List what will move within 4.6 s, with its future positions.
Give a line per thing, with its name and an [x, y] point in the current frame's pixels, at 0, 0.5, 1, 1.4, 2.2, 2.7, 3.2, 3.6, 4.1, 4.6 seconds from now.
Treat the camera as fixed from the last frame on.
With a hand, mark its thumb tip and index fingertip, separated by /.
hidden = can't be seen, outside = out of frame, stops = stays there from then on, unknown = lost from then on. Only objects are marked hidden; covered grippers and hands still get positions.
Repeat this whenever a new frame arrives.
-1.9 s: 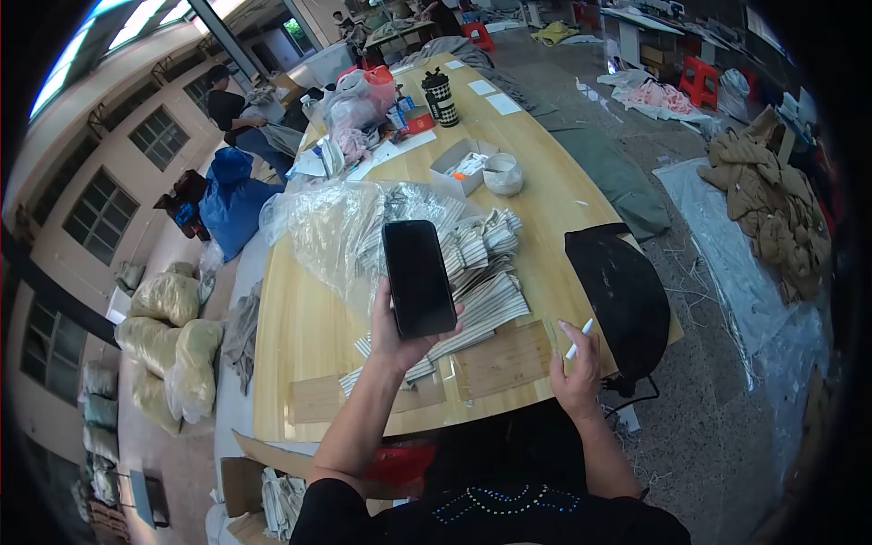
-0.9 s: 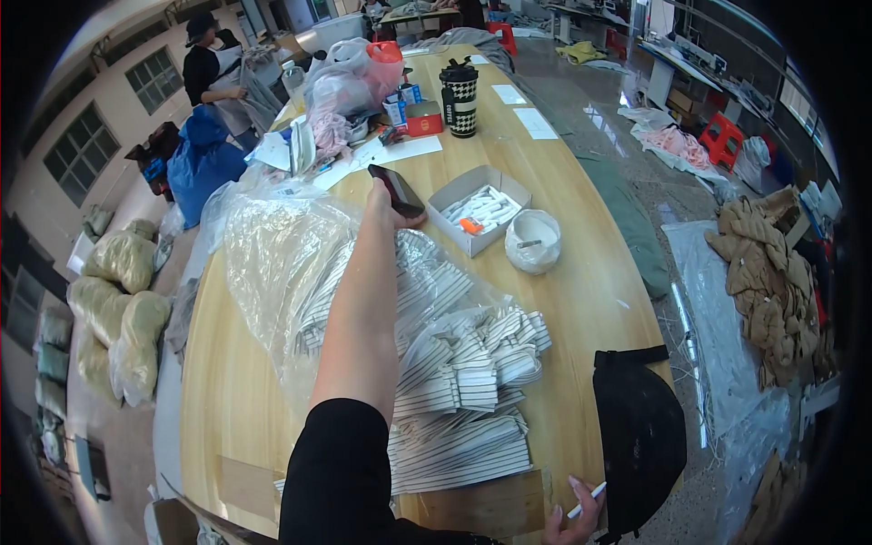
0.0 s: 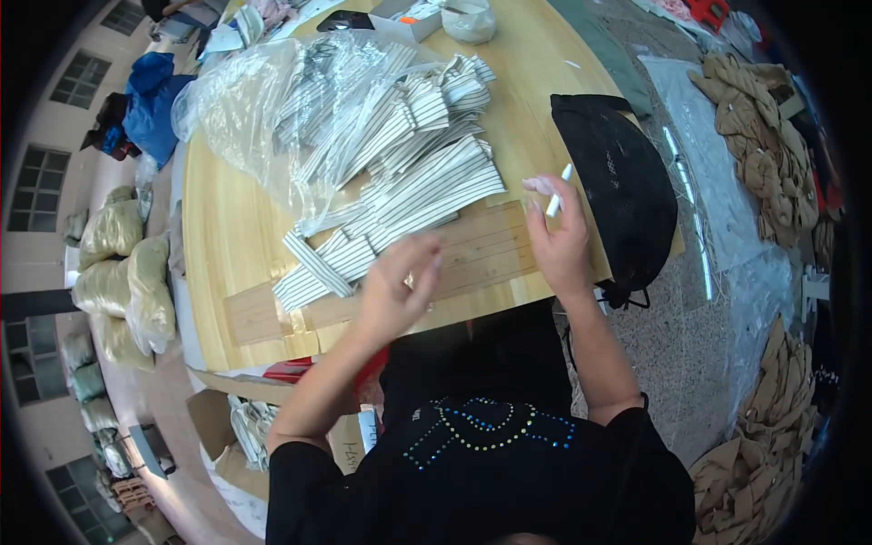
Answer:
white marking pen: [559, 191] [526, 154] [532, 157] [559, 214] [565, 223] [552, 243] [543, 243] [506, 255] [470, 261] [503, 136]
striped fabric strip: hidden [440, 188] [450, 199] [464, 255] [474, 269] [474, 270] [475, 269] [476, 273] [481, 269] [457, 270]
left hand: [433, 256]/[441, 234] [455, 226]/[459, 210] [477, 215]/[478, 209] [495, 280]/[497, 262] [529, 314]/[527, 264] [534, 317]/[537, 268] [536, 317]/[539, 269] [540, 312]/[538, 275] [541, 302]/[547, 263] [508, 293]/[514, 276]
right hand: [538, 204]/[543, 178] [507, 163]/[516, 143] [509, 176]/[515, 153] [530, 230]/[537, 203] [542, 242]/[549, 211] [540, 246]/[540, 235] [535, 250]/[537, 241] [500, 259]/[502, 247] [465, 265]/[463, 255] [499, 146]/[489, 130]

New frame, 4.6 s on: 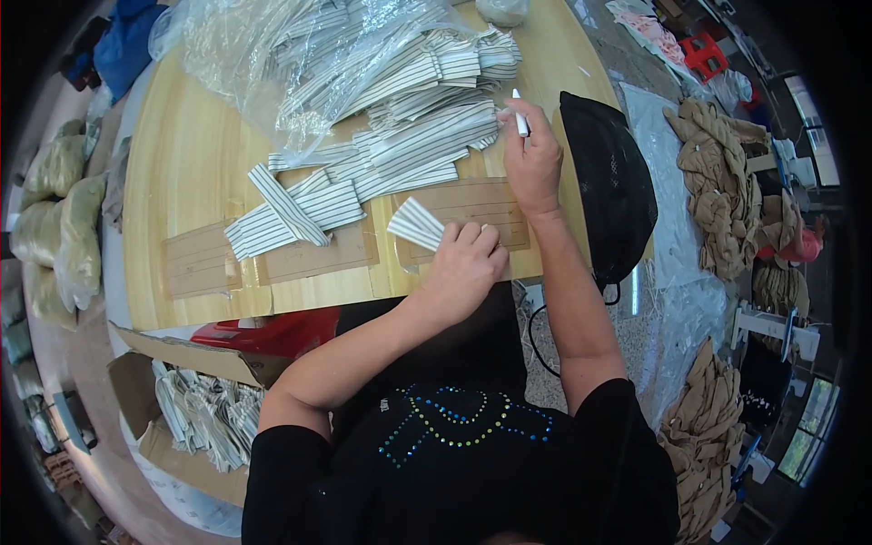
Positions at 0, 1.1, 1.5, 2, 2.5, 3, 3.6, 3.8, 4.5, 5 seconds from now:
white marking pen: [519, 114] [518, 193] [540, 203] [543, 205] [539, 201] [536, 203] [532, 226] [532, 226] [531, 225] [492, 228]
striped fabric strip: [443, 238] [304, 219] stops
striped fabric strip: [433, 140] [466, 221] [466, 236] [477, 240] [474, 237] [466, 235] [458, 241] stops
left hand: [491, 270]/[498, 254] [496, 281]/[506, 245] [500, 290]/[506, 243] [474, 265]/[482, 235] [438, 273]/[460, 246] [496, 289]/[506, 242] [504, 299]/[516, 249] [507, 300]/[520, 251] [508, 296]/[521, 250] [508, 291]/[515, 260]
right hand: [511, 123]/[507, 104] [504, 220]/[503, 193] [516, 227]/[532, 193] [516, 225]/[535, 193] [515, 223]/[534, 191] [513, 225]/[533, 192] [526, 227]/[527, 219] [522, 232]/[525, 223] [523, 228]/[523, 220] [485, 232]/[490, 223]

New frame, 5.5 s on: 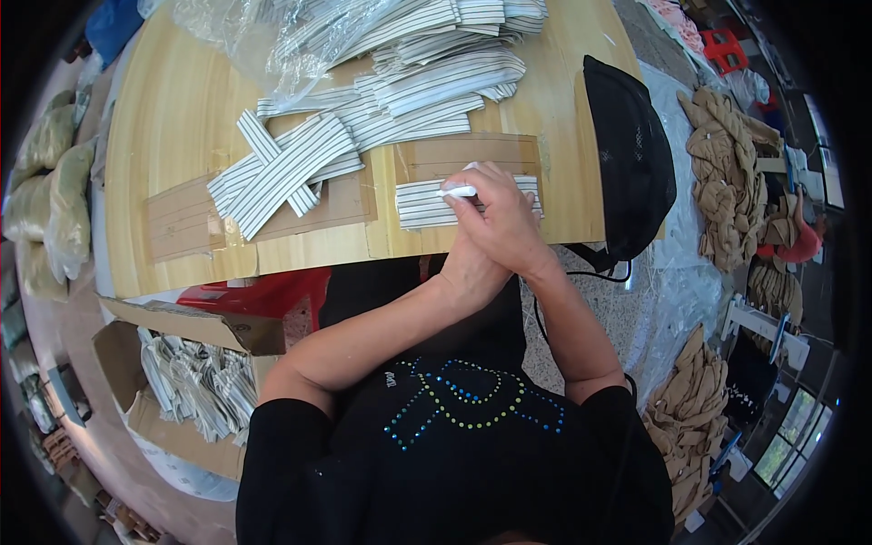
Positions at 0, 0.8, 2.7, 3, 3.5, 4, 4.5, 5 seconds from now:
white marking pen: [458, 192] [556, 114] [589, 99] [541, 169] [552, 172] [568, 194] [542, 194] [505, 192]
striped fabric strip: [467, 202] [277, 174] stops
striped fabric strip: hidden [454, 106] [464, 99] [457, 205] stops
left hand: [516, 247]/[535, 211] [326, 162]/[340, 145] [503, 162]/[504, 100] [501, 249]/[516, 205] [502, 261]/[514, 212] [507, 262]/[518, 214] unknown
right hand: [452, 199]/[451, 186] [533, 126]/[543, 103] [543, 115]/[558, 86] [516, 184]/[523, 163] [521, 187]/[539, 163] [554, 189]/[554, 173] [533, 194]/[534, 186] [498, 196]/[502, 185]

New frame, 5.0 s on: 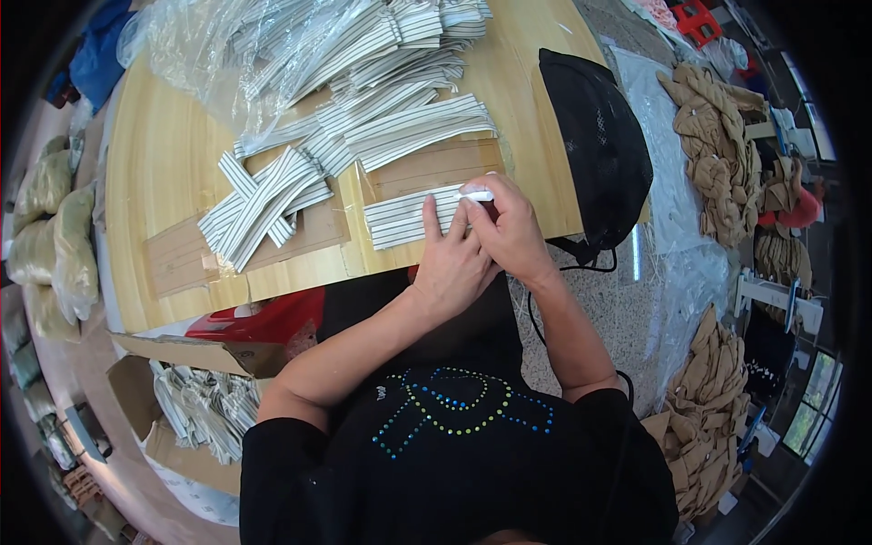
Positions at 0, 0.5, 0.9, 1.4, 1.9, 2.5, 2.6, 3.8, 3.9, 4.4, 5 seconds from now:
white marking pen: [476, 196] [433, 202] [480, 138] [503, 75] [517, 174] [528, 173] [534, 183] [486, 192] [475, 195] [430, 199] [505, 93]
striped fabric strip: [432, 214] [442, 212] [435, 211] [272, 204] [295, 206] stops
striped fabric strip: [418, 127] [418, 127] [418, 127] [415, 122] [426, 205] [429, 212] [430, 212] [431, 213] [431, 213] [439, 211] [415, 208]
left hand: [497, 265]/[500, 222] [501, 254]/[505, 213] [492, 245]/[496, 216] [332, 200]/[342, 186] [477, 239]/[493, 208] [484, 253]/[491, 212] [487, 256]/[493, 213] [493, 259]/[499, 220] [492, 259]/[499, 222] [491, 253]/[499, 215] [467, 235]/[472, 222]
right hand: [470, 201]/[472, 190] [427, 208]/[430, 195] [463, 150]/[462, 137] [478, 101]/[481, 79] [492, 193]/[502, 169] [506, 186]/[517, 165] [521, 184]/[521, 169] [482, 195]/[484, 187] [472, 197]/[474, 188] [423, 205]/[426, 193] [489, 107]/[491, 90]

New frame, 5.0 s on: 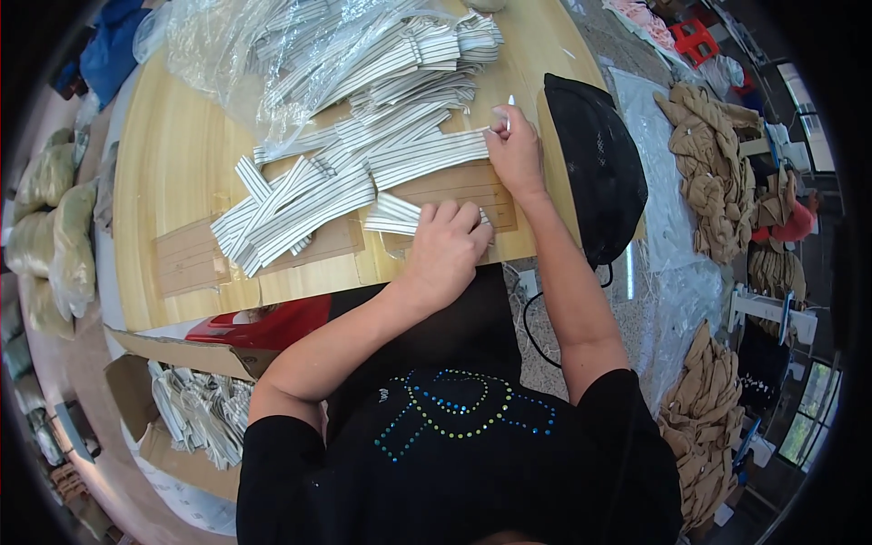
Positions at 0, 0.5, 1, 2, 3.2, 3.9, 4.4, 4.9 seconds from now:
white marking pen: [510, 114] [554, 159] [528, 189] [526, 204] [459, 208] [485, 109] [484, 145] [524, 149]
striped fabric strip: [425, 221] [291, 221] [297, 216] [297, 216] [297, 216] [297, 216] hidden hidden
striped fabric strip: [429, 155] [452, 186] [435, 227] [437, 227] [443, 228] [413, 231] [294, 213] [294, 213]
left hand: [473, 248]/[478, 236] [332, 218]/[346, 207] [491, 263]/[496, 225] [495, 271]/[499, 228] [499, 264]/[506, 228] [452, 257]/[466, 239] [381, 206]/[394, 186] [435, 167]/[438, 163]
right hand: [494, 128]/[497, 111] [525, 177]/[535, 154] [502, 208]/[512, 185] [516, 205]/[514, 194] [450, 216]/[455, 203] [467, 121]/[465, 101] [475, 160]/[469, 136] [499, 155]/[504, 138]

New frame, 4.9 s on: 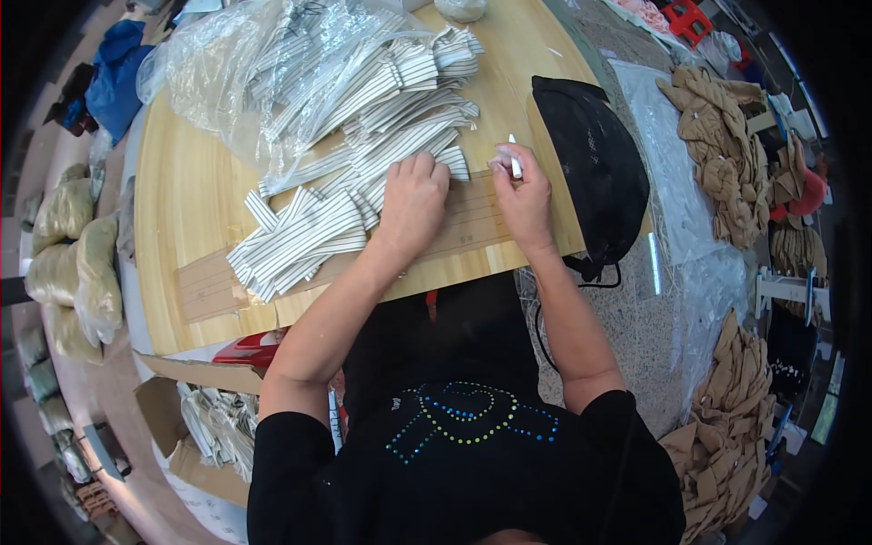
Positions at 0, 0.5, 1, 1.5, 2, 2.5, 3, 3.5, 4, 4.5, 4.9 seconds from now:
white marking pen: [515, 157] [515, 183] [520, 201] [525, 194] [526, 211] [511, 214] [469, 215] [449, 199] [474, 105] [459, 112] [466, 108]
striped fabric strip: [413, 178] [440, 212] [438, 238] [440, 240] [440, 242] [441, 243] [439, 244] [440, 241] [317, 221] [297, 238] [300, 242]
left hand: [431, 185]/[433, 180] [465, 230]/[471, 218] [476, 267]/[482, 239] [492, 272]/[493, 236] [498, 288]/[502, 242] [501, 288]/[505, 243] [500, 284]/[505, 252] [492, 271]/[499, 247] [368, 230]/[377, 216] [349, 227]/[354, 210] [417, 187]/[419, 156]
right hand: [491, 165]/[494, 148] [486, 195]/[493, 175] [498, 218]/[506, 193] [503, 215]/[510, 187] [516, 213]/[516, 196] [503, 218]/[506, 210] [462, 229]/[466, 218] [441, 210]/[443, 203] [473, 116]/[464, 94] [461, 122]/[447, 103] [470, 132]/[455, 116]

